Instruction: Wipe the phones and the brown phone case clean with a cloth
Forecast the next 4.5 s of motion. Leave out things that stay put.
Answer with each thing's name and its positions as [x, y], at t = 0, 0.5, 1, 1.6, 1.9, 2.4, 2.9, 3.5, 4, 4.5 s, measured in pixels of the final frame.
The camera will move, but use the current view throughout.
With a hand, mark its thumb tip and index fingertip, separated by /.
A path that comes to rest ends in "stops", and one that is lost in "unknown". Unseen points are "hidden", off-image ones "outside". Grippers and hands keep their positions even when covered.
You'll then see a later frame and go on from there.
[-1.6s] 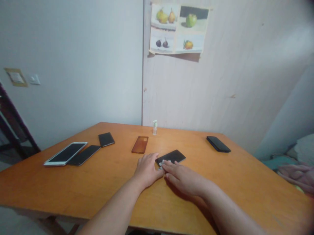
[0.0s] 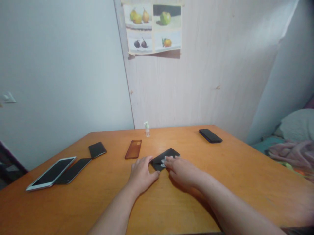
small white cleaning cloth: [164, 162] [156, 167] [154, 165] [151, 164] [151, 164] [151, 163] [156, 158] [168, 151] [164, 154] [162, 158]
left hand: [157, 172]/[153, 159] [157, 172]/[153, 158] [157, 171]/[152, 156] [157, 171]/[150, 153] stops
right hand: [171, 170]/[164, 167] [159, 173]/[155, 171] [158, 171]/[153, 167] [155, 168]/[150, 165] [156, 168]/[150, 165] [157, 167]/[151, 163] [160, 162]/[156, 157] [167, 157]/[166, 151] [164, 161]/[162, 154] [164, 164]/[161, 158]

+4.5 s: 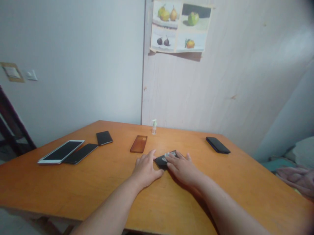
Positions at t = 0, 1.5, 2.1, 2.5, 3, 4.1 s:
black smartphone: [168, 159] [169, 159] [164, 160] [164, 161] [161, 169] [171, 174]
small white cleaning cloth: [166, 157] [170, 161] [176, 161] [174, 159] [172, 162] [169, 156]
left hand: [162, 170]/[156, 151] [162, 171]/[159, 155] [153, 163]/[155, 153] [152, 162]/[152, 153] [162, 163]/[153, 151] [162, 155]/[159, 160]
right hand: [169, 164]/[165, 157] [173, 167]/[168, 164] [181, 160]/[177, 160] [178, 160]/[176, 160] [176, 165]/[175, 164] [179, 154]/[181, 153]

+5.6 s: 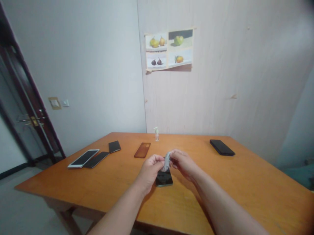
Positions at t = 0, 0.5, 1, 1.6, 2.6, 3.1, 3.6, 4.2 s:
black smartphone: [164, 174] [164, 174] [164, 174] [167, 169] [165, 168] [165, 168] [166, 166] [165, 164]
small white cleaning cloth: [167, 161] [165, 159] [165, 157] [175, 154] [171, 155] [169, 156] [176, 156] [179, 160]
left hand: [167, 163]/[165, 162] [163, 159]/[161, 160] [166, 163]/[168, 161] [170, 181]/[170, 162] [169, 157]/[168, 157] [171, 157]/[169, 154] [163, 182]/[160, 163] [160, 176]/[158, 162]
right hand: [170, 156]/[171, 158] [168, 158]/[170, 158] [166, 156]/[167, 158] [174, 149]/[176, 151] [172, 151]/[173, 154] [168, 153]/[171, 158] [177, 155]/[178, 157] [183, 161]/[180, 161]

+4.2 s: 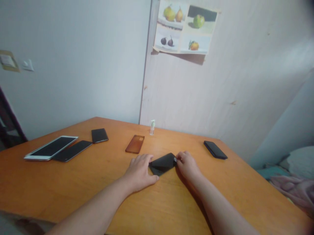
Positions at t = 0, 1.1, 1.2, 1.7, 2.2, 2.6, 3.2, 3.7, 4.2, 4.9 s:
small white cleaning cloth: [175, 159] [166, 167] [159, 172] [159, 171] [165, 162] [158, 163] [159, 159] [153, 161] [168, 155] [161, 160]
left hand: [156, 178]/[154, 160] [156, 177]/[155, 161] [156, 176]/[155, 161] [156, 176]/[155, 162] [156, 177]/[155, 161] [156, 176]/[155, 160] [156, 174]/[152, 153] stops
right hand: [180, 161]/[177, 161] [174, 174]/[169, 166] [168, 182]/[160, 174] [167, 181]/[159, 172] [168, 171]/[164, 164] [163, 171]/[158, 165] [161, 165]/[157, 160] [158, 167]/[154, 161] [166, 162]/[164, 156] [164, 169]/[160, 161]

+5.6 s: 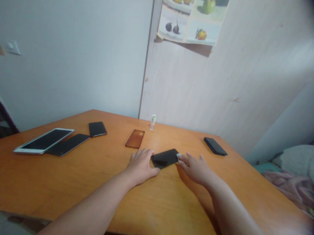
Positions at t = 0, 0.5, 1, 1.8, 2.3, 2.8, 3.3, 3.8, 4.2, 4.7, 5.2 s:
small white cleaning cloth: [179, 157] [178, 158] [163, 165] [170, 159] [166, 160] [163, 163] [162, 163] [158, 162] [157, 160] [160, 157] [160, 154]
right hand: [179, 163]/[177, 158] [178, 165]/[175, 161] [167, 172]/[161, 168] [171, 166]/[168, 164] [168, 169]/[164, 164] [168, 170]/[163, 167] [167, 171]/[162, 165] [163, 169]/[158, 164] [162, 167]/[157, 161] [164, 164]/[159, 157] [164, 161]/[159, 156]

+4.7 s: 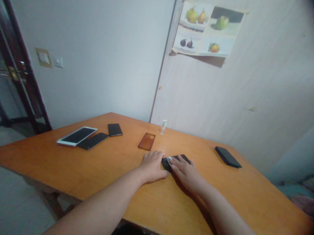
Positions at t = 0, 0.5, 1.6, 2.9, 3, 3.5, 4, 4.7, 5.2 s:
small white cleaning cloth: [170, 160] [170, 158] [178, 154] [174, 160] [174, 160] [174, 161] [172, 160] [168, 156] [163, 158]
left hand: [168, 173]/[166, 159] [168, 172]/[162, 161] [165, 171]/[160, 160] [160, 161]/[162, 154] [161, 159]/[163, 154] [183, 174]/[181, 165] [188, 177]/[180, 166] [183, 171]/[174, 161] [175, 177]/[169, 160]
right hand: [173, 167]/[169, 160] [173, 164]/[169, 159] [176, 161]/[175, 154] [187, 169]/[183, 153] [187, 171]/[182, 154] [183, 172]/[182, 155] [182, 172]/[183, 165] stops

